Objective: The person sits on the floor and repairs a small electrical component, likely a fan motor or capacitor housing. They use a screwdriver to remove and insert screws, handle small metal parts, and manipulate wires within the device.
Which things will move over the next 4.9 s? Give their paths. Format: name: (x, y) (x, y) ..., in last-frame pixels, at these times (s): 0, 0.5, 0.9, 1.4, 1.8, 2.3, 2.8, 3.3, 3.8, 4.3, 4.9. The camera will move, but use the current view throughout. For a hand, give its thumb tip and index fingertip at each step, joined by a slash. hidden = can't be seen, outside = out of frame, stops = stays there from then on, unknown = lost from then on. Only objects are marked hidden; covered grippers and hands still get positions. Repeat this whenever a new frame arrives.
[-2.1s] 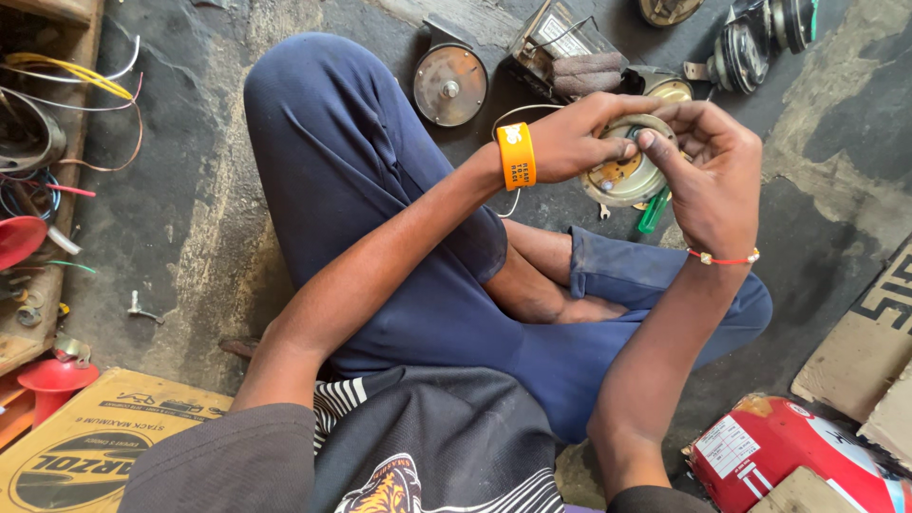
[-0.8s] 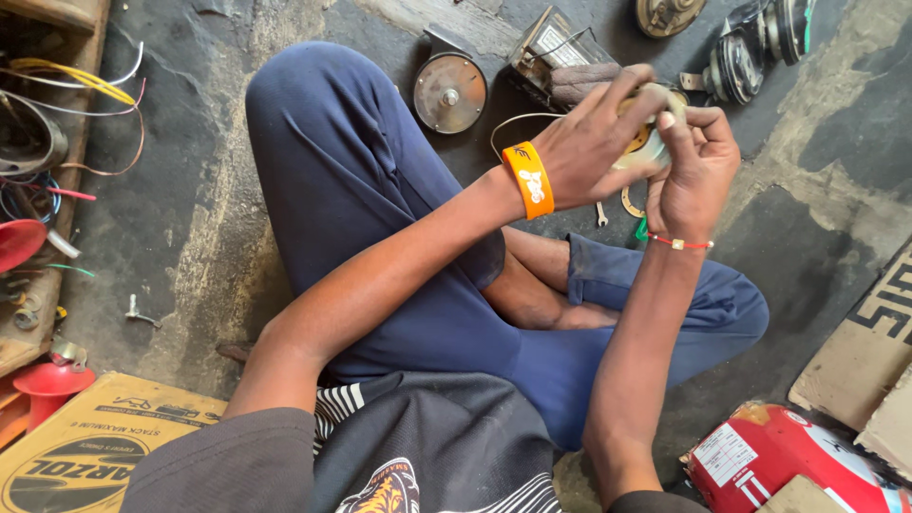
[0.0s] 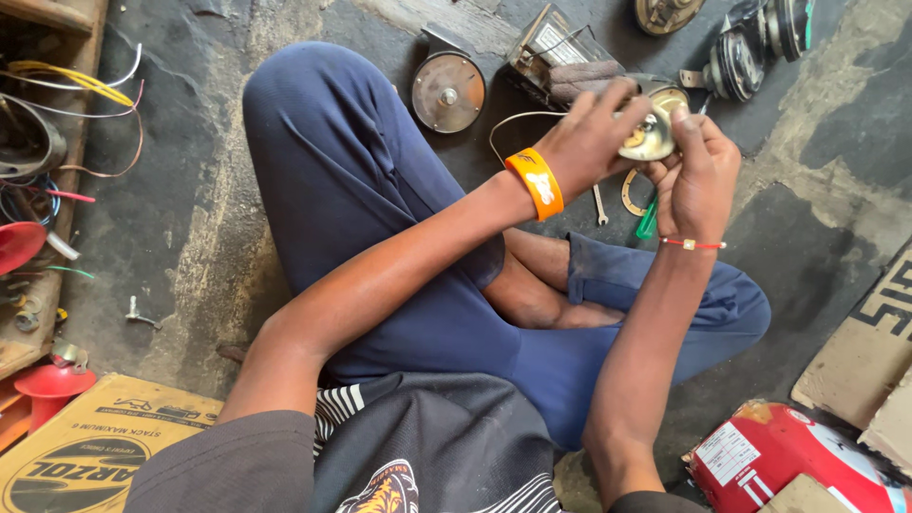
round brass horn housing with orange insert: (641, 128) (621, 77) (605, 92) (596, 93) (591, 84) (584, 84) (596, 88) (604, 89) stops
green-handled screwdriver with yellow shaft: (651, 211) (651, 211) (687, 180) (748, 196) (732, 226) hidden (730, 218) (669, 212) (668, 214) (678, 229) (654, 235)
left hand: (637, 157)/(650, 105) (631, 69)/(639, 81) (614, 68)/(629, 82) (614, 71)/(617, 92) (611, 63)/(612, 87) (609, 68)/(598, 94) (621, 82)/(600, 93) (625, 82)/(600, 94) (628, 84)/(600, 97) (629, 87)/(606, 92) (628, 93)/(611, 91)
right hand: (689, 114)/(672, 124) (671, 179)/(694, 175) (653, 185)/(681, 177) (698, 220)/(710, 185) (679, 234)/(692, 203) (688, 230)/(696, 190) (700, 227)/(712, 196) (691, 222)/(729, 220) (700, 226)/(717, 229) (706, 224)/(724, 222) (684, 232)/(699, 217)

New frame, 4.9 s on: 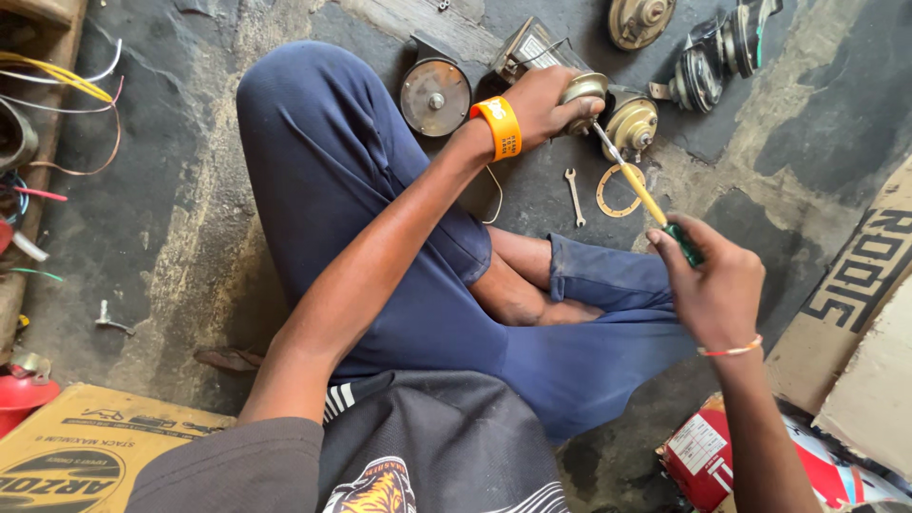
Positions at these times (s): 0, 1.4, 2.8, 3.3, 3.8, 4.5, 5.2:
green-handled screwdriver with yellow shaft: (651, 207) (645, 203) (637, 209) (636, 210) (645, 210) (644, 204) (632, 206)
right hand: (654, 234)/(667, 220) (650, 238)/(661, 217) (641, 241)/(655, 222) (663, 233)/(638, 233) (646, 243)/(657, 220) (662, 230)/(652, 215) (647, 232)/(641, 232)

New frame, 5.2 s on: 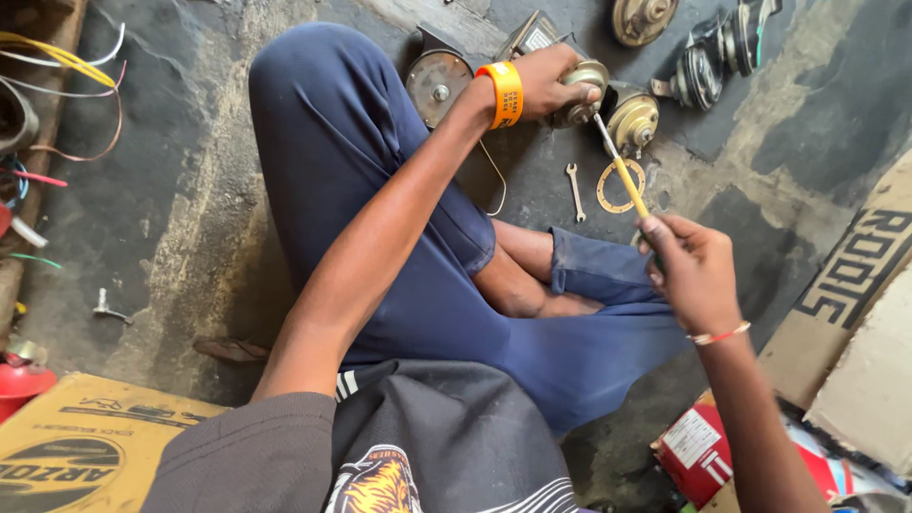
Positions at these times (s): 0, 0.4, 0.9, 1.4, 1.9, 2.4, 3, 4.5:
round brass horn housing with orange insert: (581, 93) (583, 94) (580, 99) (586, 97) (584, 101) (650, 98) (633, 141) outside
green-handled screwdriver with yellow shaft: (636, 198) (647, 201) (643, 196) (656, 190) (650, 207) (558, 183) (558, 161) (558, 161)
left hand: (600, 97)/(583, 104) (600, 95)/(585, 97) (594, 103)/(585, 98) (599, 97)/(588, 100) (603, 99)/(589, 99) (633, 114)/(661, 79) (622, 162)/(650, 129) outside
right hand: (649, 226)/(643, 226) (648, 233)/(659, 224) (659, 228)/(647, 222) (656, 237)/(667, 212) (662, 232)/(638, 227) (564, 201)/(562, 176) (670, 167)/(638, 129) outside

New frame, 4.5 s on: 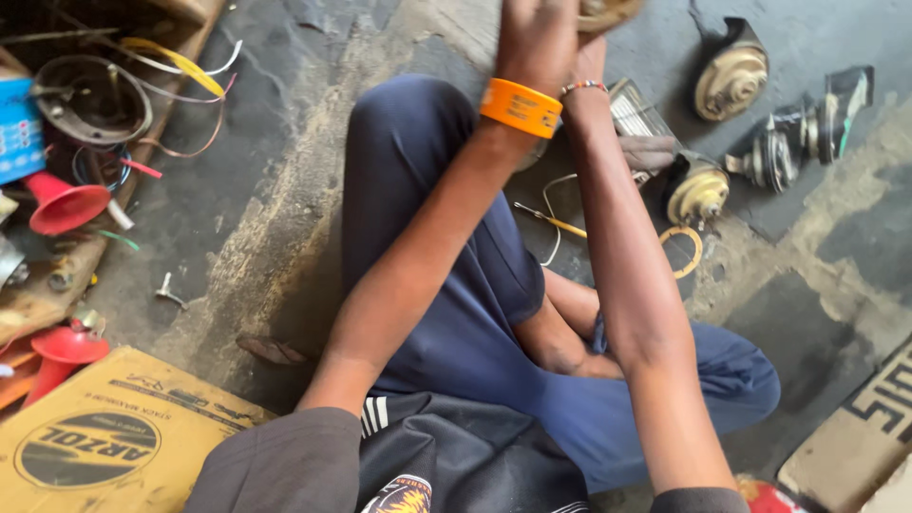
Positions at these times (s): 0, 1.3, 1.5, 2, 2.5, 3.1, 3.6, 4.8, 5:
round brass horn housing with orange insert: (601, 9) (683, 211) (683, 211) (676, 209) (676, 194) (669, 152) (668, 154) (672, 163) (673, 161)
left hand: outside (685, 206)/(675, 182) (684, 206)/(676, 185) (674, 199)/(675, 187) (670, 183)/(678, 171) (665, 130)/(673, 133) (663, 133)/(669, 137) (671, 142)/(674, 140) (671, 137)/(674, 140)
right hand: (519, 18)/(526, 4) (682, 257)/(693, 249) (675, 248)/(687, 243) (667, 248)/(679, 238) (668, 230)/(677, 223) (657, 184)/(669, 186) (678, 198)/(682, 190) (673, 198)/(678, 197) (672, 196)/(675, 197)

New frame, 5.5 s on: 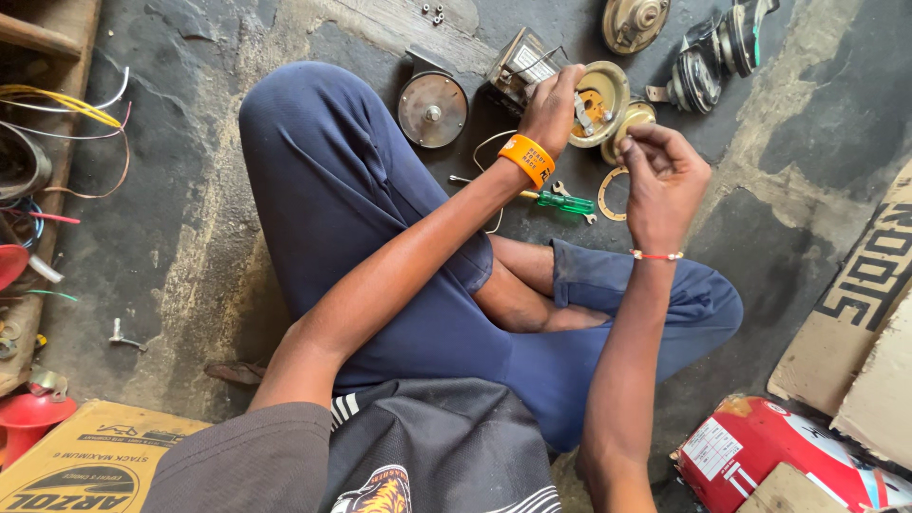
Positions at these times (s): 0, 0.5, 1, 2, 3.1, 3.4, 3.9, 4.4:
left hand: (582, 51)/(597, 83) (588, 66)/(595, 82) (591, 71)/(595, 83) (597, 74)/(599, 80) (598, 72)/(601, 80) (602, 76)/(603, 83) stops
right hand: (626, 137)/(631, 127) (603, 138)/(606, 128) (600, 138)/(605, 130) (602, 137)/(602, 127) (598, 135)/(604, 135) (600, 133)/(604, 133) (601, 136)/(603, 136) (606, 134)/(610, 134)

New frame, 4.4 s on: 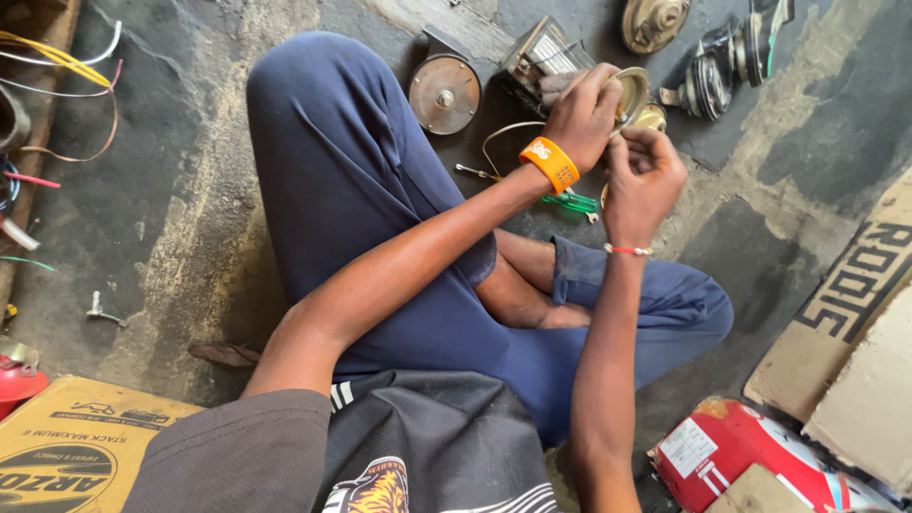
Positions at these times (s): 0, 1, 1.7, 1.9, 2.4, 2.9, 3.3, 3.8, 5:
round brass horn housing with orange insert: (620, 98) (619, 100) (623, 102) (626, 101) (627, 99) (625, 99) (625, 101) (627, 108) (632, 113)
right hand: (614, 133)/(618, 133) (607, 141)/(612, 127) (608, 133)/(612, 135) (609, 133)/(613, 138) (612, 132)/(616, 132) (611, 135)/(616, 134) (608, 138)/(612, 134) (612, 141)/(615, 139) (632, 161)/(636, 153)

